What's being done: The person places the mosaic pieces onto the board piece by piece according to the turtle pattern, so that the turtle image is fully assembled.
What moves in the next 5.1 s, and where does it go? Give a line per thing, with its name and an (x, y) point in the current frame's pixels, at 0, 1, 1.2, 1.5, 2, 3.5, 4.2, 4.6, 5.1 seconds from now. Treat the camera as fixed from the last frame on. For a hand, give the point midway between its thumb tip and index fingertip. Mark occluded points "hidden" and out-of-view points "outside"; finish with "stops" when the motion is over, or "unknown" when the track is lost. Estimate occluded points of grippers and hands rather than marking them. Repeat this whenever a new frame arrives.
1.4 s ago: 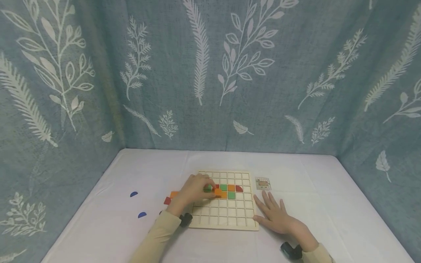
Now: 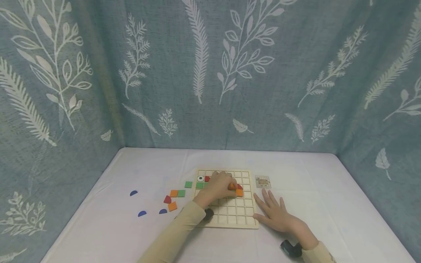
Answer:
green square tile: (188, 184) (188, 184) (188, 184) (188, 184) hidden (188, 185) (190, 183) (197, 183) (204, 186)
left hand: (228, 190) (228, 192) (227, 190) (222, 187) (211, 187) (180, 182) (182, 181) (187, 181) (195, 183)

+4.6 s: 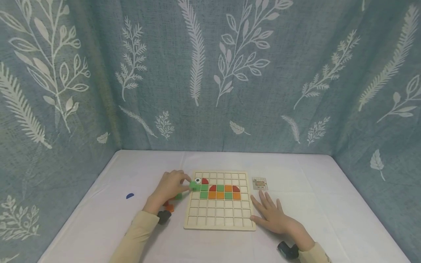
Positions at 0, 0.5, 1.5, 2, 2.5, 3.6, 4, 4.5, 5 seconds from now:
green square tile: (193, 186) (201, 188) (214, 192) (220, 195) (228, 198) (237, 203) stops
left hand: (184, 183) (191, 185) (205, 191) (209, 194) (218, 196) (227, 201) (227, 201) (217, 197) (202, 195)

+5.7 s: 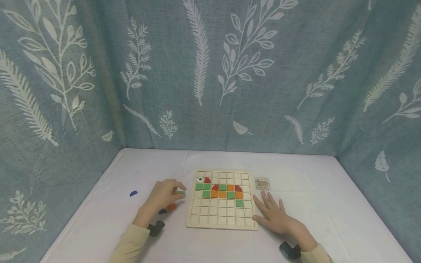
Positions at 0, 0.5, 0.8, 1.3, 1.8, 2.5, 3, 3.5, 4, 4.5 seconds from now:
blue semicircle tile: (134, 193) (133, 193) (133, 193) (133, 193) (134, 193) (139, 192) (153, 189) (168, 188) (181, 187) (198, 188)
left hand: (179, 191) (160, 192) (148, 193) (132, 193) (126, 192) (132, 191) (145, 189) (159, 187) (173, 185) (190, 186)

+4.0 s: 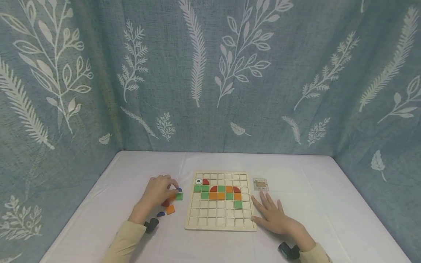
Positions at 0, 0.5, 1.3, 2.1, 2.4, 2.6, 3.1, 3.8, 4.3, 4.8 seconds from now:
blue semicircle tile: (179, 189) (196, 190) (221, 192) (238, 194) (243, 195) stops
left hand: (171, 188) (188, 188) (212, 191) (230, 193) (233, 193) (236, 193) (237, 193) (237, 193) (231, 190) (218, 186)

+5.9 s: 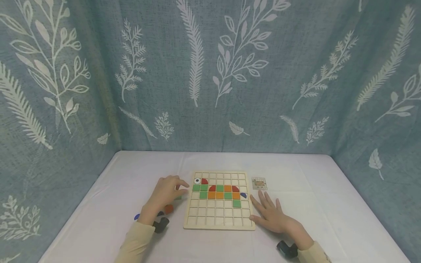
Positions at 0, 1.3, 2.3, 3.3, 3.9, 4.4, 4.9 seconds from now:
red quarter-circle tile: hidden (164, 202) (179, 200) (196, 201) (199, 201) stops
left hand: (181, 188) (156, 200) (170, 200) (187, 201) (189, 202) (190, 200) (192, 201)

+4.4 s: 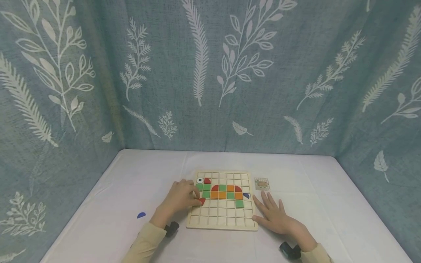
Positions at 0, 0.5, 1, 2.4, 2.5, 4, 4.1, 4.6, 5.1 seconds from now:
left hand: (193, 200) (195, 200) (195, 197) (198, 201) (198, 201) (166, 193) (165, 193) (165, 193) (169, 191)

